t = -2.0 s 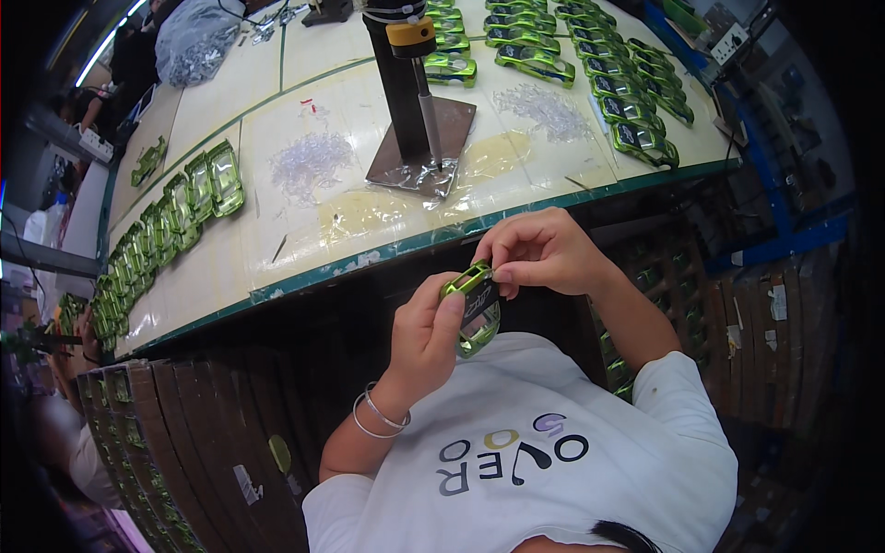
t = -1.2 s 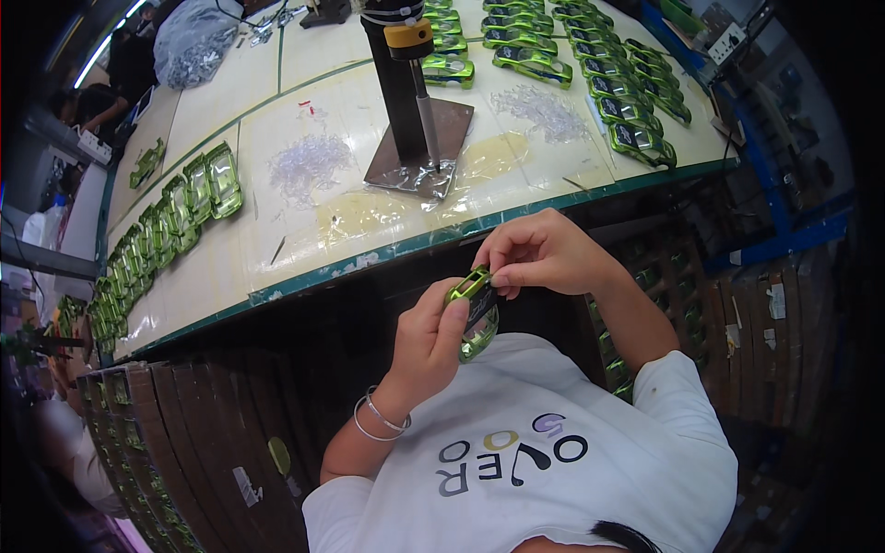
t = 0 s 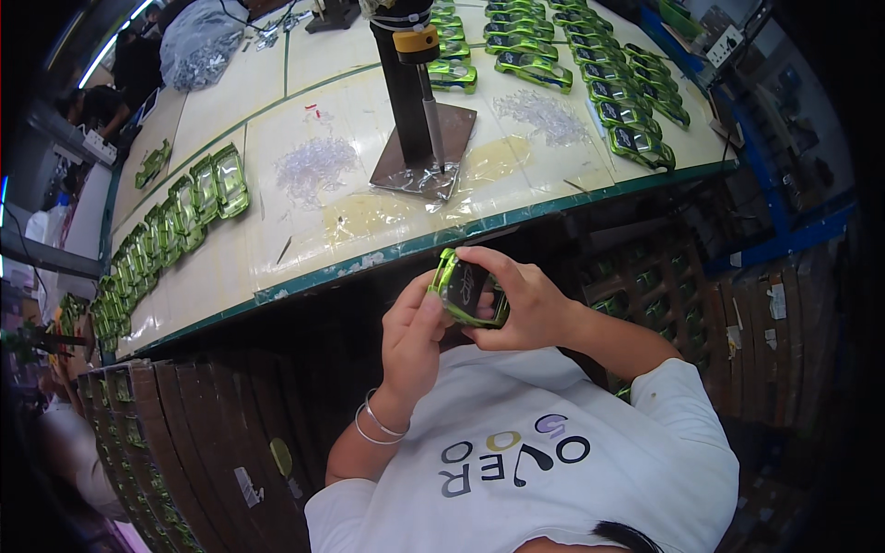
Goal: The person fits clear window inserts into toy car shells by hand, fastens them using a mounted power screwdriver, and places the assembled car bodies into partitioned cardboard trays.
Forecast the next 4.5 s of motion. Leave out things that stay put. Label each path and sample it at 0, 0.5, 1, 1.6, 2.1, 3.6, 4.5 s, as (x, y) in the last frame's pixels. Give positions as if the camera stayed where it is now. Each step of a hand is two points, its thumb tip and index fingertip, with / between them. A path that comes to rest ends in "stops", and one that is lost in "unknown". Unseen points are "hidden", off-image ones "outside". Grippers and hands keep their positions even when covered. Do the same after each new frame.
green toy car shell: (469, 290) (476, 289) (497, 250) (481, 215) (486, 210) (506, 178) (563, 206)
left hand: (436, 291)/(456, 267) (459, 321)/(423, 250) (475, 286)/(459, 215) (457, 239)/(448, 169) (465, 228)/(451, 172) (494, 321)/(421, 189) (427, 303)/(418, 251)
right hand: (473, 333)/(466, 254) (467, 334)/(448, 299) (503, 220)/(475, 202) (493, 176)/(459, 173) (501, 169)/(455, 178) (511, 156)/(470, 176) (549, 186)/(509, 201)

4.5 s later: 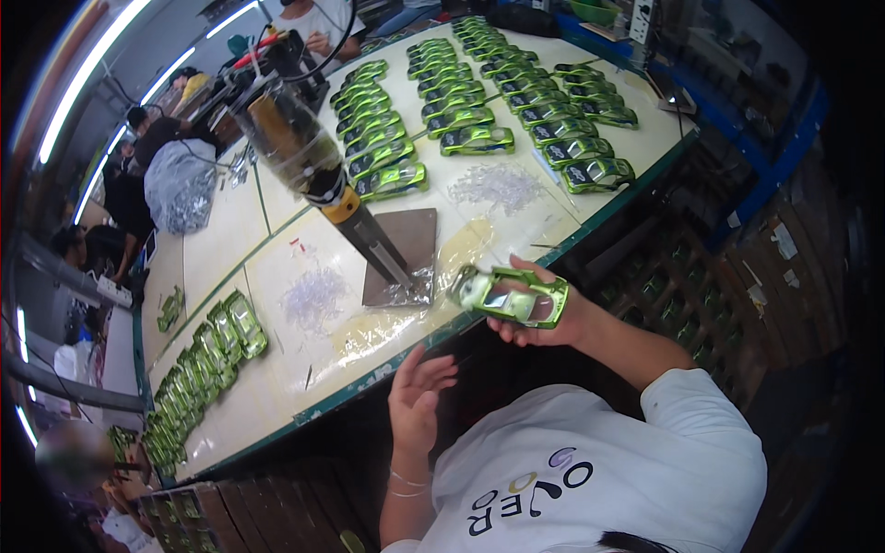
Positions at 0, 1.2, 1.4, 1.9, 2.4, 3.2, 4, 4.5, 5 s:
green toy car shell: (509, 296) (760, 343) (758, 344) (758, 344) hidden hidden hidden hidden hidden
green toy car shell: (246, 325) (246, 325) (246, 325) (246, 325) (246, 325) (348, 385) (497, 380) (487, 363) (474, 370)
right hand: (517, 256)/(483, 284) (736, 347)/(743, 353) (729, 354)/(737, 357) (578, 348)/(575, 345) (512, 400)/(509, 395) (473, 418)/(454, 387) (499, 411)/(493, 355) (497, 400)/(475, 335) (489, 400)/(465, 338)

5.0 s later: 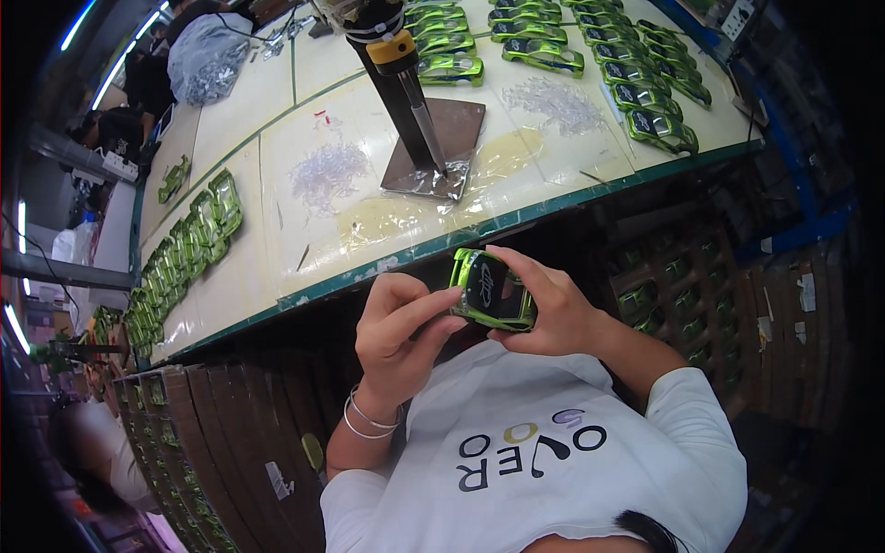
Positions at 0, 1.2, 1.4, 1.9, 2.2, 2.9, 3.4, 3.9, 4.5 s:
green toy car shell: (492, 290) (491, 285) (484, 287) (465, 316) (466, 320) (470, 315) (477, 307) (478, 311) (484, 314)
left hand: (461, 320)/(453, 287) (474, 326)/(468, 286) (457, 316)/(449, 280) (404, 292)/(433, 282) (407, 298)/(436, 291) (418, 295)/(445, 289) (447, 288)/(470, 283) (457, 292)/(477, 285) (467, 301)/(484, 288)
right hand: (499, 331)/(492, 249) (502, 324)/(496, 246) (498, 321)/(493, 250) (540, 163)/(539, 149) (544, 130)/(549, 134) (559, 162)/(564, 168) (499, 267)/(502, 266) (500, 273)/(500, 273) (509, 279)/(513, 276)

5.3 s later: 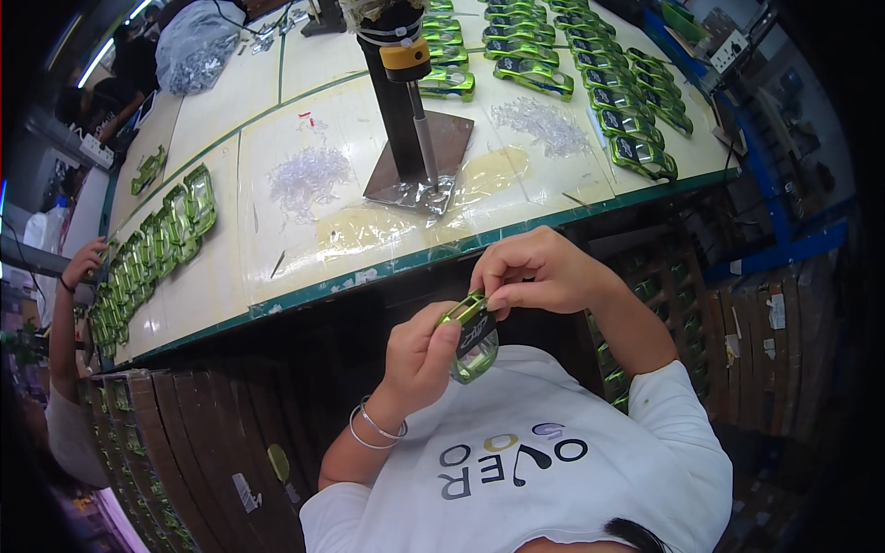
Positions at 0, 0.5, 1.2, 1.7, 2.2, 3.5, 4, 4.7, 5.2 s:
green toy car shell: (472, 337) (470, 337) (455, 318) (450, 298) (465, 324) (484, 236) (491, 237) (490, 217) (496, 211)
left hand: (455, 324)/(469, 310) (458, 333)/(469, 320) (421, 315)/(444, 298) (418, 303)/(440, 276) (458, 354)/(443, 271) (463, 251)/(433, 190) (473, 252)/(436, 192) (481, 293)/(414, 215) (489, 297)/(419, 210)
right hand: (494, 302)/(497, 298) (498, 310)/(502, 305) (456, 351)/(466, 279) (450, 340)/(445, 280) (461, 369)/(452, 329) (517, 188)/(451, 192) (525, 189)/(467, 183) (501, 178)/(462, 201) (504, 173)/(457, 194)

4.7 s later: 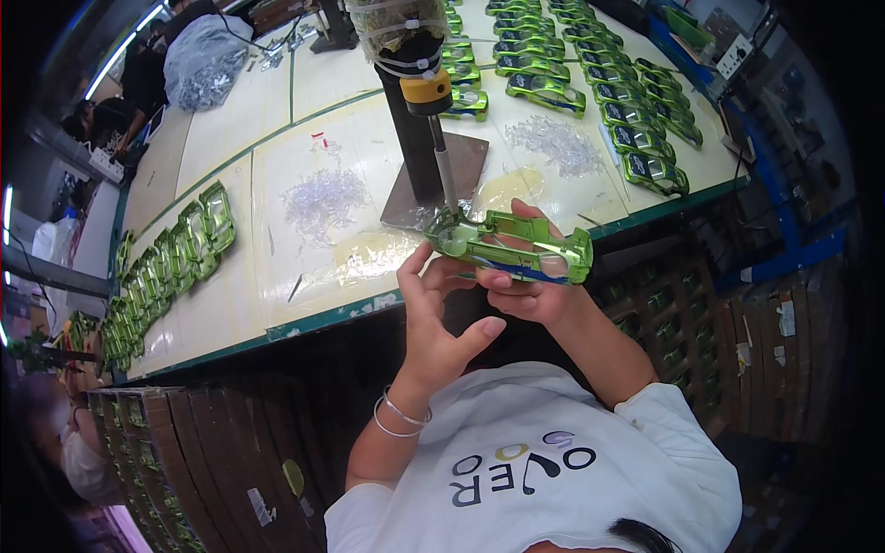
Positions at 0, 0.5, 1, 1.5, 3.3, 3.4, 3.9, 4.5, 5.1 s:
green toy car shell: (509, 245) (515, 239) (515, 232) (500, 246) (730, 425) (730, 425) hidden hidden hidden
left hand: (501, 319)/(433, 241) (508, 324)/(439, 236) (511, 324)/(440, 232) (500, 328)/(432, 244) (530, 372)/(520, 346) (490, 372)/(481, 346) (397, 452)/(388, 442) outside outside
right hand: (519, 203)/(481, 229) (521, 197)/(476, 221) (522, 193)/(472, 220) (514, 208)/(467, 238) (589, 389)/(583, 380) (580, 477)/(583, 460) unknown

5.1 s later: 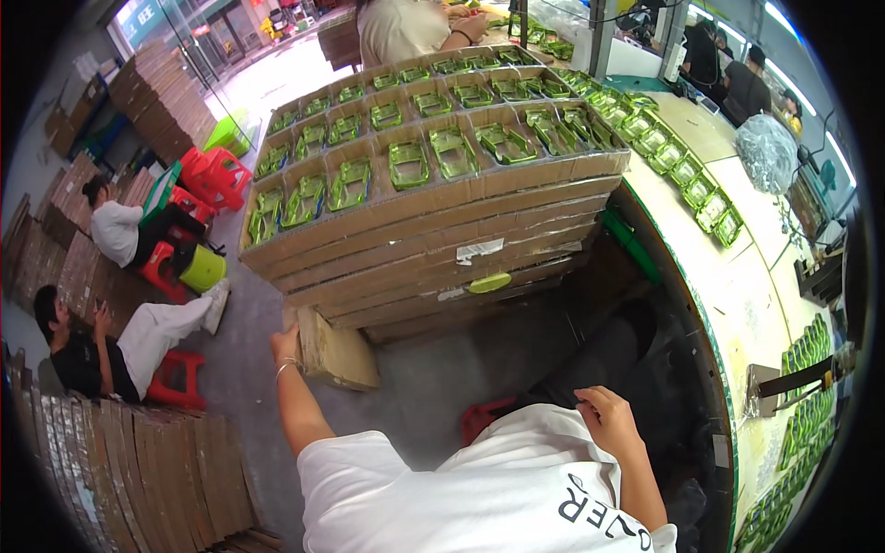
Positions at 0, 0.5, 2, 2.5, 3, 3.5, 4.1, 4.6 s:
partitioned cardboard tray: (293, 336) (275, 354) hidden hidden outside outside outside outside
left hand: (294, 322)/(287, 335) (262, 357)/(252, 368) unknown

